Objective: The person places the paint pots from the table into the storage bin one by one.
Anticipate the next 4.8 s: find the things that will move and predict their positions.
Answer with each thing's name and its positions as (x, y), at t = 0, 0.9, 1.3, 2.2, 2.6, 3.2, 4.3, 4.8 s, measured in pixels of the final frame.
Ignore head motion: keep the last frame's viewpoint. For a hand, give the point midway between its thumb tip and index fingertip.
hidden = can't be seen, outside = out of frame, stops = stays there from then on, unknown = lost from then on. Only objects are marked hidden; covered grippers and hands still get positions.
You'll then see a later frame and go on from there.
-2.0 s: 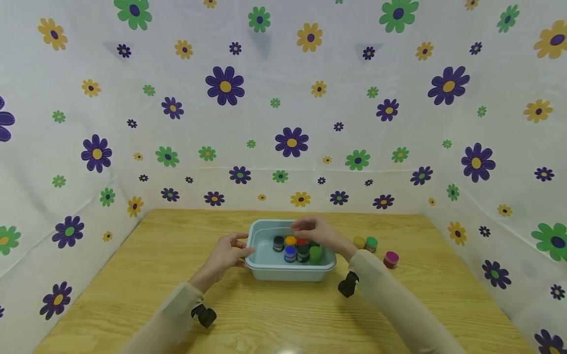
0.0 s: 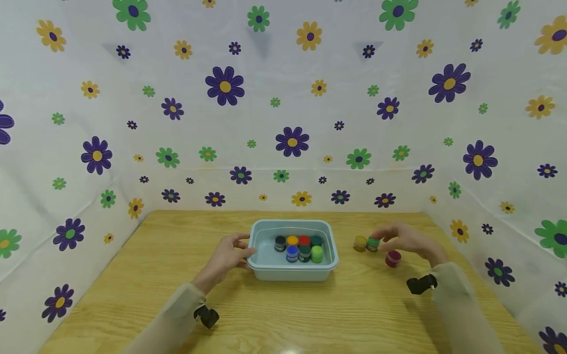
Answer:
magenta paint pot: (393, 259) (393, 257) (390, 256) (372, 258) (361, 250) (340, 238) (304, 234) (286, 243)
right hand: (373, 241) (386, 258) (384, 255) (367, 257) (356, 248) (336, 235) (298, 234) (283, 241)

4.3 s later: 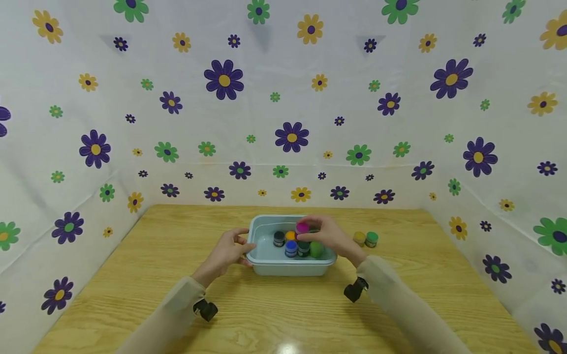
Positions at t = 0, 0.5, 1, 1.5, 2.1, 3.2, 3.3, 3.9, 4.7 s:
magenta paint pot: (303, 229) (284, 239) (279, 245) stops
right hand: (297, 229) (281, 237) (277, 243) (277, 245) (276, 245) (288, 237) (290, 235) (307, 225) (345, 220)

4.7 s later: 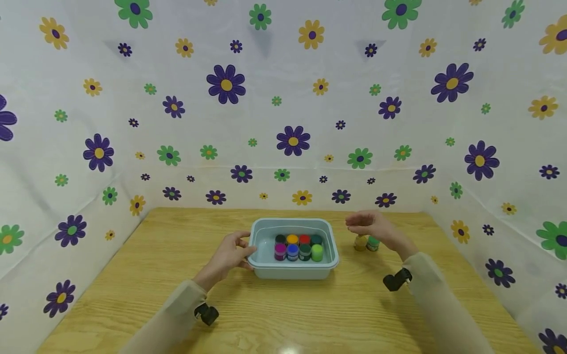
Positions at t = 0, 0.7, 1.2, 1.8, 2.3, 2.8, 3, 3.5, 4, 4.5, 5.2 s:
ochre yellow paint pot: (361, 243) (361, 243) (360, 242) (352, 236) (343, 230) (329, 226) (318, 227) (299, 234) (284, 240) (274, 241) (270, 243)
right hand: (347, 223) (358, 235) (357, 238) (349, 229) (339, 225) (324, 222) (314, 224) (295, 233) (280, 237) (272, 238) (268, 240)

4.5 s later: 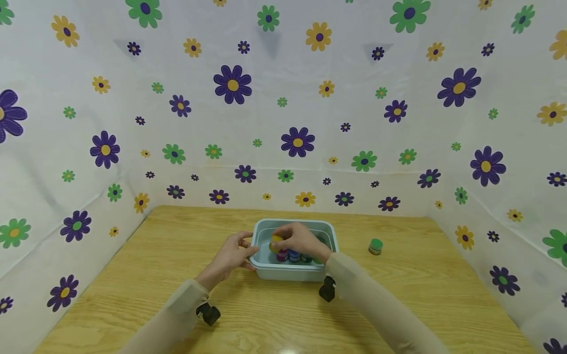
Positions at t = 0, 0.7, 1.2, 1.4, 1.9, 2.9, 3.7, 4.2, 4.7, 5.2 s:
right hand: (274, 238) (271, 241) (271, 240) (271, 240) (273, 238) (291, 230) (327, 223) (352, 230) (368, 236) (369, 243)

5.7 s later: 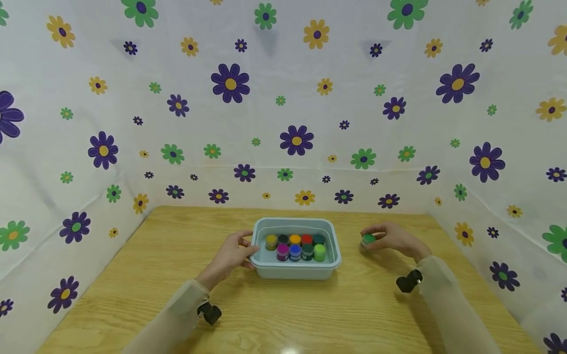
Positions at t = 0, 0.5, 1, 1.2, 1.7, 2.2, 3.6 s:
emerald green paint pot: (368, 242) (355, 232) (328, 235) (315, 237) (286, 246) (271, 251) (270, 252)
right hand: (364, 238) (349, 230) (323, 233) (311, 235) (282, 243) (268, 248) (270, 246)

